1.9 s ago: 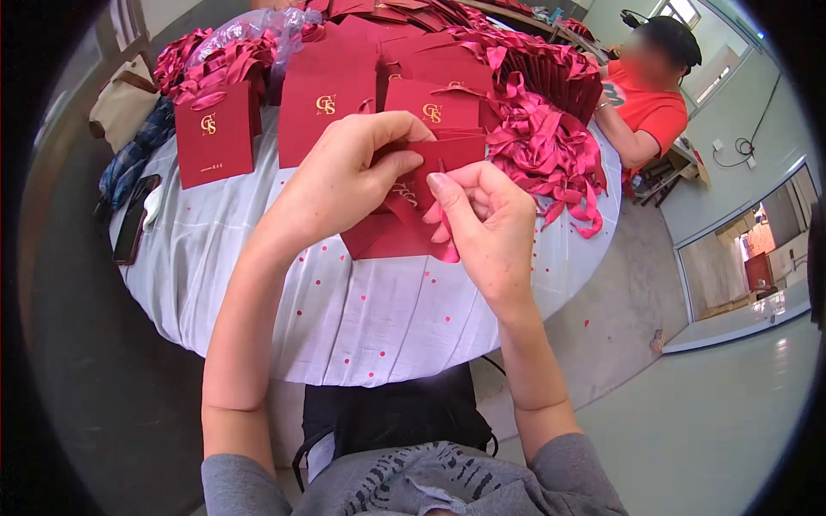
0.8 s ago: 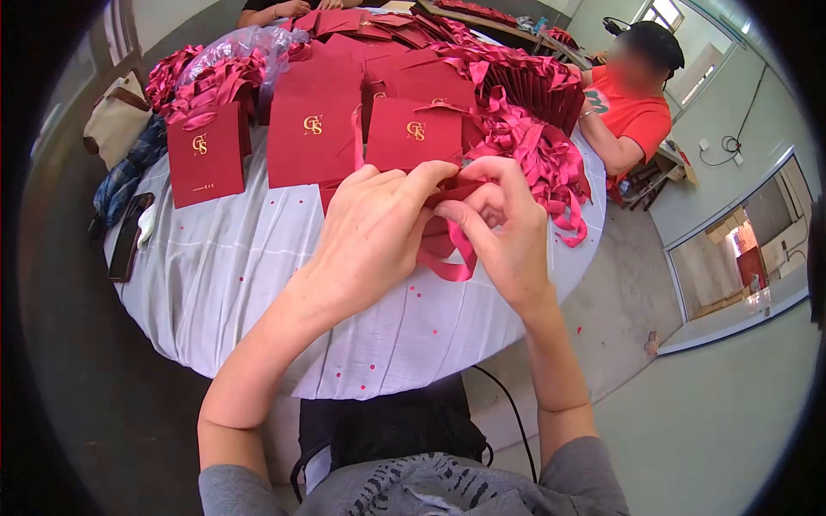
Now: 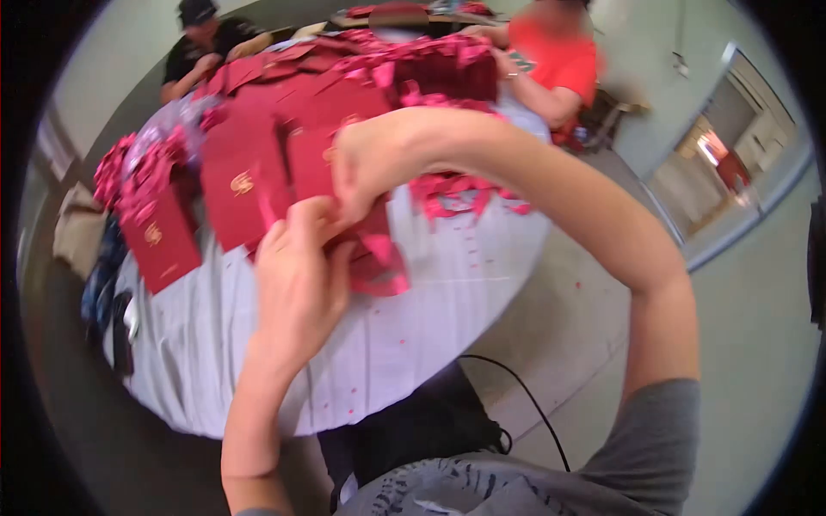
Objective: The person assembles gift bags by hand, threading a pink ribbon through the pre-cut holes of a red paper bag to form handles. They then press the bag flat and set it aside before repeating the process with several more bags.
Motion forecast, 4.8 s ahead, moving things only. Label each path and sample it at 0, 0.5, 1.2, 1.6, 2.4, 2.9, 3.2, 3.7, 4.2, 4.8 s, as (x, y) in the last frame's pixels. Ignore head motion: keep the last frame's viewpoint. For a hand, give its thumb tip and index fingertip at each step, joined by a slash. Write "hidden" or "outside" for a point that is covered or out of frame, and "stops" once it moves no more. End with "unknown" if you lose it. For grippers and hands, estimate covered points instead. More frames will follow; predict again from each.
red paper gift bag: (346, 248) (370, 250) (357, 251) (363, 247) (333, 272) (342, 288) (345, 294) (343, 303) stops
pink satin ribbon: (381, 268) (380, 266) (357, 210) (356, 181) (322, 244) (327, 265) (328, 266) (323, 256) stops
left hand: (338, 245)/(331, 209) (336, 243)/(338, 217) (339, 236)/(343, 218) (353, 238)/(346, 232) (239, 221)/(267, 245) (276, 236)/(289, 224) (291, 232)/(287, 230) (284, 227)/(267, 233) (268, 238)/(281, 249) (284, 246)/(282, 258)
right hand: (354, 224)/(374, 207) (343, 203)/(348, 200) (357, 193)/(333, 206) (342, 183)/(331, 196) (338, 177)/(329, 191) (338, 199)/(331, 211) (337, 209)/(330, 217) (333, 222)/(328, 225) (329, 219)/(327, 228) (335, 219)/(340, 232)

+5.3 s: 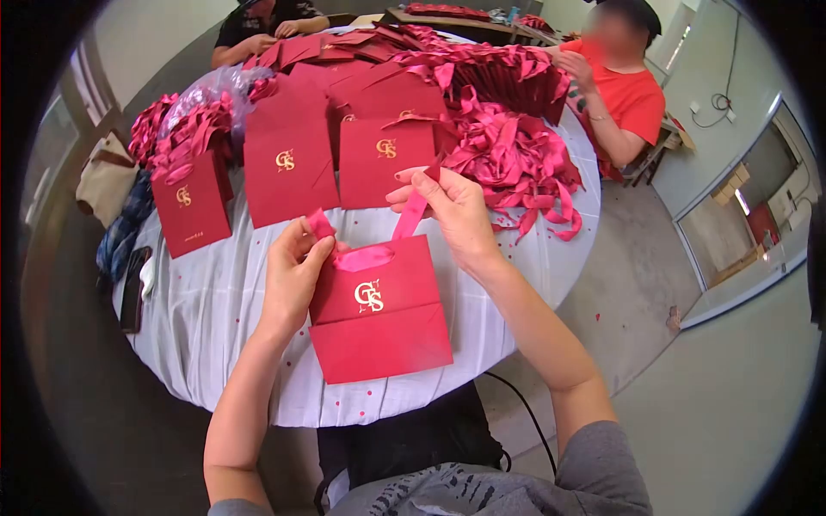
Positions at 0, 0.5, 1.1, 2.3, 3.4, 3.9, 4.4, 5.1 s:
red paper gift bag: (378, 311) (378, 318) (388, 311) (350, 264) (353, 255) (345, 252) (352, 256) (338, 253)
pink satin ribbon: (366, 255) (368, 266) (361, 254) (387, 179) (394, 190) (281, 200) (295, 206) (332, 192)
left hand: (328, 237)/(330, 233) (333, 247)/(305, 190) (324, 241)/(289, 189) (313, 235)/(327, 227) (316, 252)/(311, 205) (302, 251)/(304, 220) (298, 250)/(297, 234) (275, 215)/(275, 220)
right hand: (421, 171)/(401, 176) (395, 190)/(381, 219) (381, 228)/(376, 198) (374, 143)/(380, 133) (395, 153)/(387, 143) (359, 231)/(351, 211) (362, 239)/(372, 227) (480, 181)/(489, 177)

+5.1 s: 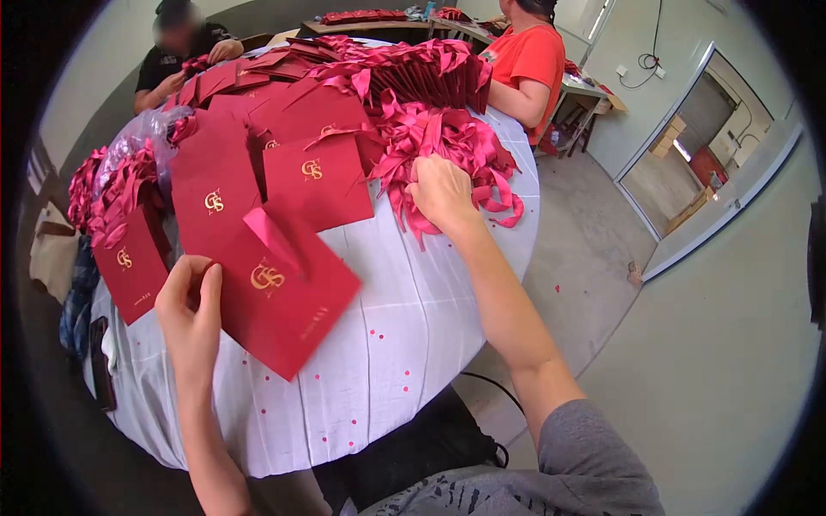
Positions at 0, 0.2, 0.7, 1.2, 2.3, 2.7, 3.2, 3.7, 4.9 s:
red paper gift bag: (281, 292) (273, 274) (307, 289) (259, 281) (266, 310) (261, 311) (243, 301) (246, 303) (282, 312)
pink satin ribbon: (262, 230) (262, 238) (246, 224) (224, 218) (236, 229) (235, 230) (222, 238) (232, 238) (214, 283)
pink satin ribbon: hidden hidden (387, 167) (365, 171) (282, 273) (285, 277) (287, 296) (289, 297) (314, 311)
left hand: (211, 266)/(212, 270) (240, 278)/(250, 281) (230, 264)/(238, 281) (217, 279)/(207, 275) (222, 279)/(230, 264) (221, 282)/(230, 264) (234, 305)/(225, 281) (237, 307)/(231, 280) (262, 316)/(247, 302)
right hand: (412, 185)/(421, 179) (408, 181)/(416, 177) (389, 168)/(390, 155) (361, 159)/(357, 143) (261, 273)/(262, 267) (265, 274)/(264, 270) (265, 298)/(273, 292) (257, 293)/(265, 282) (264, 293)/(279, 284)

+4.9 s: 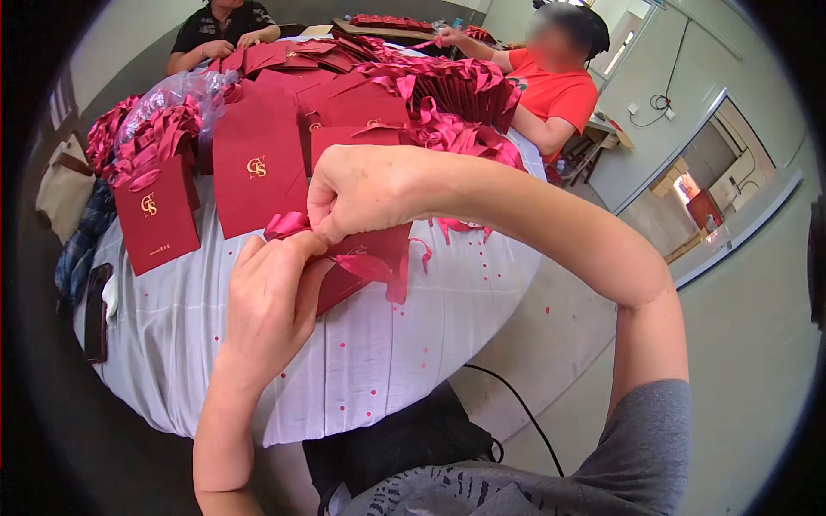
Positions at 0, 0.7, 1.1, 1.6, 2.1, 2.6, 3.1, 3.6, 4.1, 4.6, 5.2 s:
red paper gift bag: (351, 262) (360, 253) (362, 249) (348, 258) (347, 267) (348, 270) (371, 239) (383, 244) (375, 241) (367, 247) (363, 261)
pink satin ribbon: (287, 224) (293, 226) (286, 227) (287, 224) (293, 223) (299, 219) (304, 217) (382, 195) (373, 184) (370, 181) (378, 191)
pink satin ribbon: (374, 268) (360, 262) (327, 248) (358, 269) (361, 271) (351, 240) (357, 277) (403, 292) (410, 268) (419, 282) (390, 301)
left hand: (325, 265)/(322, 246) (328, 266)/(321, 255) (331, 264)/(323, 251) (321, 259)/(315, 247) (329, 263)/(331, 243) (322, 261)/(327, 243) (321, 261)/(327, 242) (338, 241)/(335, 238) (342, 224)/(359, 200) (342, 215)/(350, 199) (346, 221)/(355, 207)
right hand: (330, 245)/(342, 241) (281, 172)/(291, 176) (254, 134)/(261, 142) (353, 180)/(357, 183) (318, 221)/(328, 217) (332, 193)/(347, 188) (362, 289)/(372, 280) (458, 315)/(460, 303) (505, 287)/(504, 274) (520, 261)/(494, 219) (393, 237)/(390, 243)

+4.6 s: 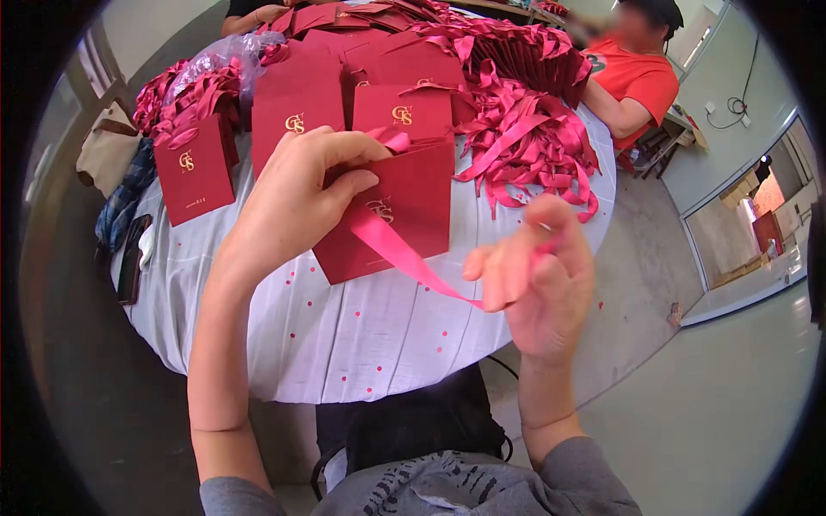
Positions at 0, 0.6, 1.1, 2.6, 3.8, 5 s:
red paper gift bag: (385, 214) (378, 229) (377, 230) (385, 230) (409, 204) (411, 186)
pink satin ribbon: (392, 141) (401, 153) (401, 154) (390, 154) (405, 156) (401, 145)
pink satin ribbon: (413, 264) (400, 278) (400, 277) (420, 279) (416, 279) (407, 279)
left hand: (359, 177)/(370, 160) (362, 183)/(375, 168) (364, 192)/(372, 176) (379, 200)/(386, 176) (385, 203)/(398, 185) (377, 211)/(402, 178)
right hand: (547, 258)/(523, 197) (410, 206)/(410, 212) (393, 213)/(404, 222) (401, 210)/(413, 221) (413, 212)/(419, 231) (409, 204)/(413, 217)

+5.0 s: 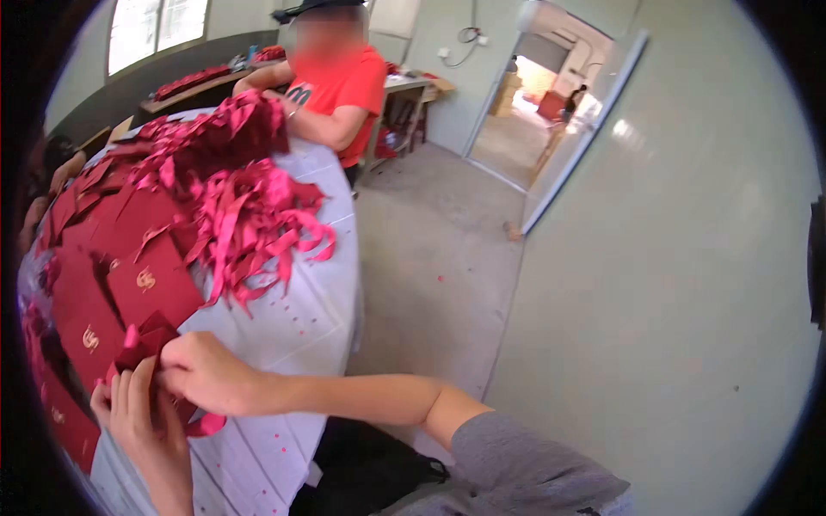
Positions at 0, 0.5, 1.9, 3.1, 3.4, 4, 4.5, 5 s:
red paper gift bag: (155, 361) (153, 383) (166, 388) (181, 380) (189, 381) (184, 375) (183, 381) (169, 377)
pink satin ribbon: (130, 338) (127, 351) (101, 382) (108, 374) (106, 386) stops
pink satin ribbon: (206, 424) (203, 417) (150, 349) (135, 310) (112, 330) (145, 353) (135, 342) (141, 327)
left hand: (152, 394)/(144, 363) (150, 387)/(141, 373) (159, 388)/(154, 386) (167, 381)/(159, 382) stops
right hand: (166, 373)/(177, 378) (169, 381)/(179, 391) (102, 294)/(112, 297) (140, 347)/(161, 320) (136, 374)/(139, 349) (148, 361)/(164, 348) (148, 359)/(153, 336) (148, 336)/(131, 319)

